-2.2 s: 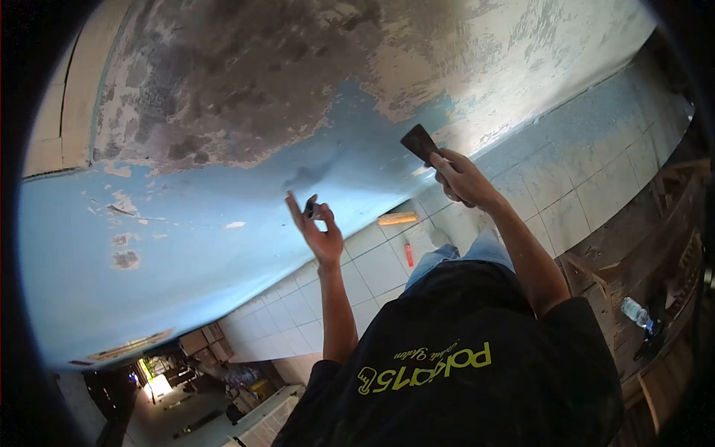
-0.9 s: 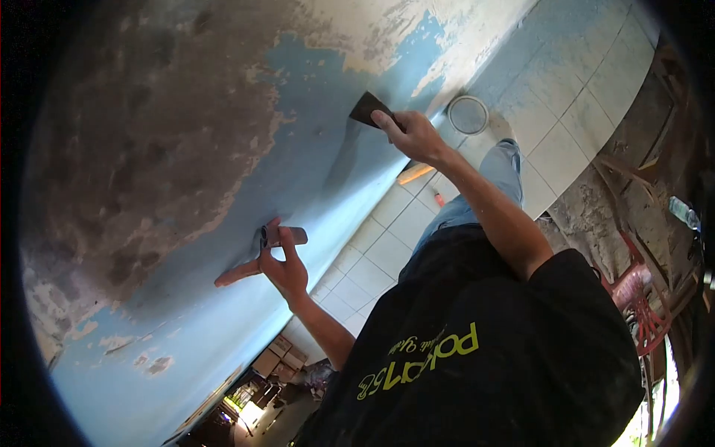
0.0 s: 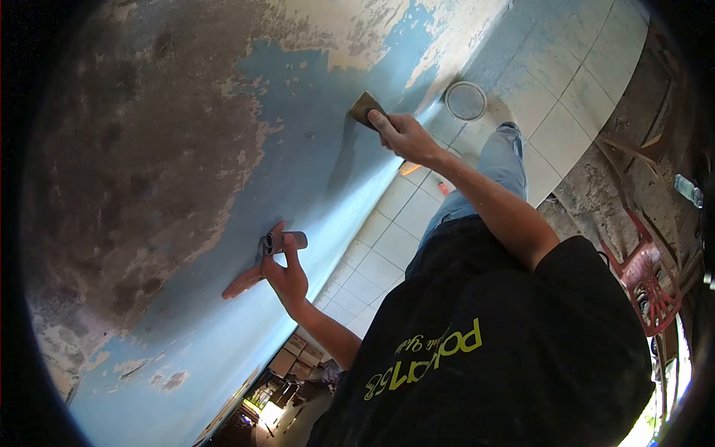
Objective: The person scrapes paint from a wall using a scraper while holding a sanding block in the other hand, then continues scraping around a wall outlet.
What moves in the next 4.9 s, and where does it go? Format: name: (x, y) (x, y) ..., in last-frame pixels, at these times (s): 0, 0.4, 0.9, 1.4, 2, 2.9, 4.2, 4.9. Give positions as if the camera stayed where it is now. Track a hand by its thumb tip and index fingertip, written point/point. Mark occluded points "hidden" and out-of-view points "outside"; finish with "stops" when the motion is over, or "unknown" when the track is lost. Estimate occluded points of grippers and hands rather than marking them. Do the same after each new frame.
metal paint scraper: (375, 117) (408, 104) (395, 99) (399, 100) (420, 77) (434, 49) (396, 128) (401, 73)
right hand: (372, 116)/(385, 142) (407, 126)/(410, 92) (400, 119)/(398, 95) (403, 121)/(399, 95) (429, 93)/(421, 74) (445, 72)/(441, 48) (403, 142)/(392, 118) (400, 97)/(400, 73)

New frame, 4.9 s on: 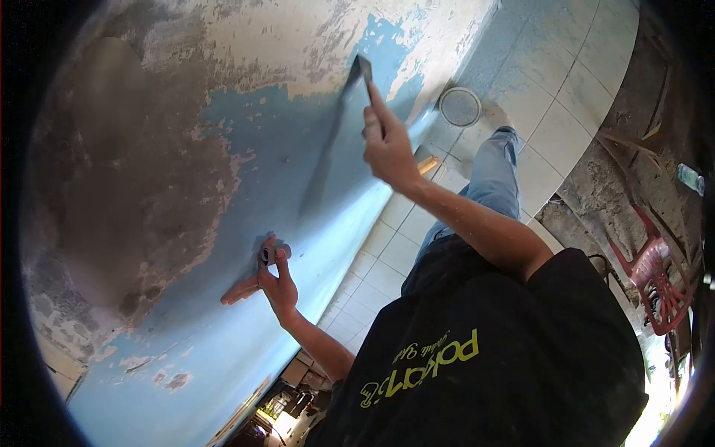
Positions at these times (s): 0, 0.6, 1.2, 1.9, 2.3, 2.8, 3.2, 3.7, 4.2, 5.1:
metal paint scraper: (371, 89) (379, 96) (431, 98) (425, 48) (426, 45) (423, 51) (427, 42) (425, 42) (422, 44) (421, 38)
rolled gray sandpaper block: (275, 254) (276, 253) (269, 277) (152, 199) (154, 227) (147, 199) (148, 207) (149, 201) (152, 199) (150, 207)
left hand: (279, 250)/(273, 237) (277, 249)/(273, 240) (261, 263)/(248, 258) (155, 172)/(132, 191) (145, 200)/(135, 233) (146, 180)/(117, 196) (147, 181)/(117, 198) (148, 176)/(115, 196) (146, 174)/(118, 194) (142, 185)/(116, 201)
right hand: (370, 113)/(371, 89) (374, 116)/(378, 93) (430, 103)/(426, 110) (416, 45)/(431, 63) (412, 43)/(430, 52) (408, 43)/(420, 62) (408, 42)/(426, 48) (407, 41)/(426, 49) (407, 40)/(421, 56) (403, 38)/(424, 45)

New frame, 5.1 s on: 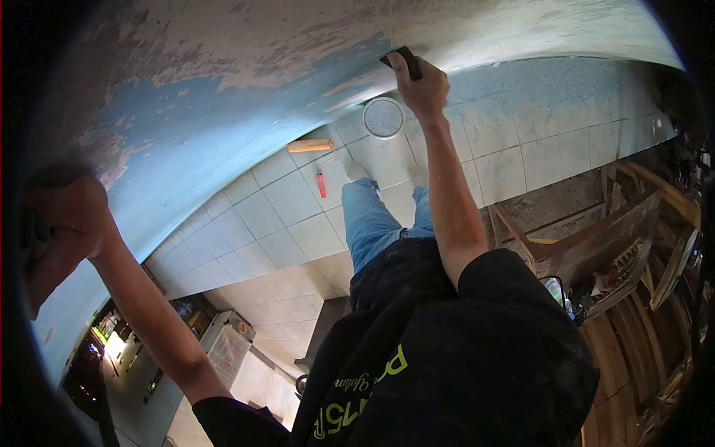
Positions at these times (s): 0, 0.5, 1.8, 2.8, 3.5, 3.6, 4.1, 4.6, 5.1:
metal paint scraper: (407, 66) (409, 64) (416, 70) (404, 64) (385, 67) (385, 70) (429, 108) (392, 73) (394, 68)
rolled gray sandpaper block: (34, 235) (35, 228) (37, 201) hidden hidden hidden (44, 190) (40, 189) (37, 189)
right hand: (391, 56)/(403, 72) (390, 55)/(405, 67) (422, 64)/(409, 75) (391, 56)/(393, 71) (384, 54)/(367, 82) (381, 60)/(364, 84) (426, 104)/(418, 114) (387, 67)/(389, 84) (385, 66)/(392, 77)

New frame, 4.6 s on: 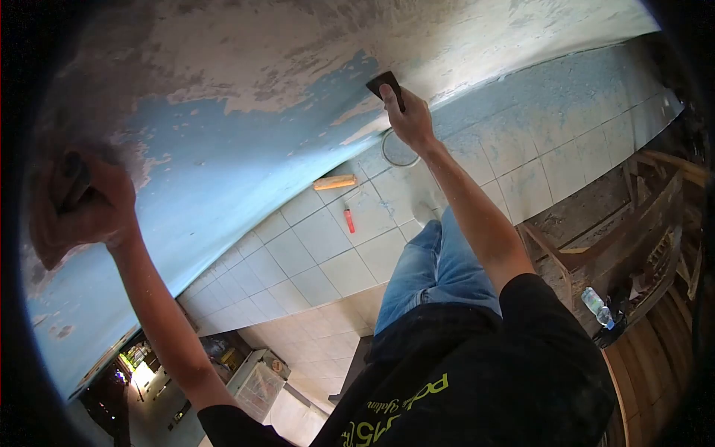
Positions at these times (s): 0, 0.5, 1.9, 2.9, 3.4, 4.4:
metal paint scraper: (391, 94) (391, 89) (415, 131) (385, 91) stops
left hand: (85, 137)/(53, 167) (88, 126)/(58, 148) (93, 125)/(61, 142) (87, 124)/(54, 147) (85, 124)/(54, 149) (87, 130)/(50, 157)
right hand: (384, 88)/(391, 105) (381, 87)/(392, 98) (413, 130)/(415, 130) (376, 93)/(385, 99) (373, 90)/(379, 103) (372, 89)/(385, 95)

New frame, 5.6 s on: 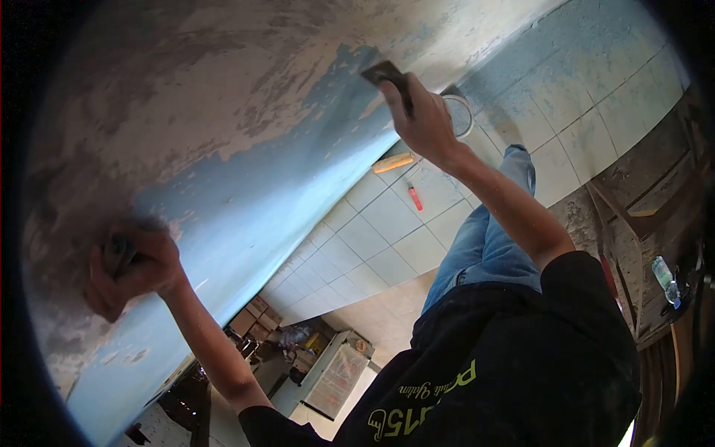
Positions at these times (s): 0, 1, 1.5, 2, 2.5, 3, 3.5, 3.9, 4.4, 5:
metal paint scraper: (394, 82) (583, 203) (543, 160) (427, 94) (413, 81) stops
rolled gray sandpaper block: (117, 254) (384, 41) (402, 101) (99, 285) (94, 290) (88, 300) (90, 297) (89, 303) (95, 282) (95, 286)
left hand: (119, 216)/(94, 249) (387, 58)/(411, 25) (378, 111)/(401, 99) (94, 279)/(72, 276) (99, 266)/(75, 273) (92, 270)/(74, 280) (91, 270)/(70, 282) (89, 282)/(71, 292) (101, 260)/(77, 267) (100, 273)/(78, 281)
right hand: (380, 88)/(392, 104) (583, 208)/(581, 206) (543, 164)/(540, 160) (417, 92)/(429, 109) (399, 84)/(417, 89) (395, 85)/(401, 98) (392, 87)/(403, 96) (396, 82)/(414, 84) (394, 85)/(409, 88) (391, 85)/(409, 87)

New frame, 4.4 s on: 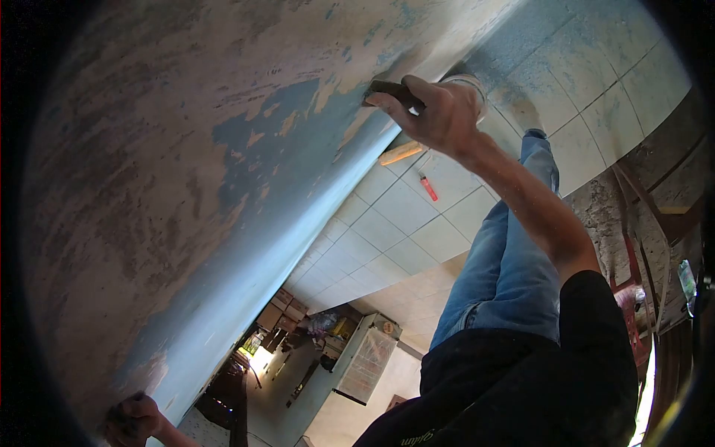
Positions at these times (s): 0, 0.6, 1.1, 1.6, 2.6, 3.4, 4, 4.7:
metal paint scraper: (399, 94) (397, 95) (390, 103) (380, 109) (372, 117) (370, 118) (443, 141) (408, 97)
right hand: (376, 103)/(401, 98) (372, 105)/(400, 99) (365, 112)/(394, 117) (354, 117)/(376, 126) (343, 124)/(372, 137) (343, 132)/(375, 137) (437, 144)/(443, 136) (396, 103)/(415, 113)

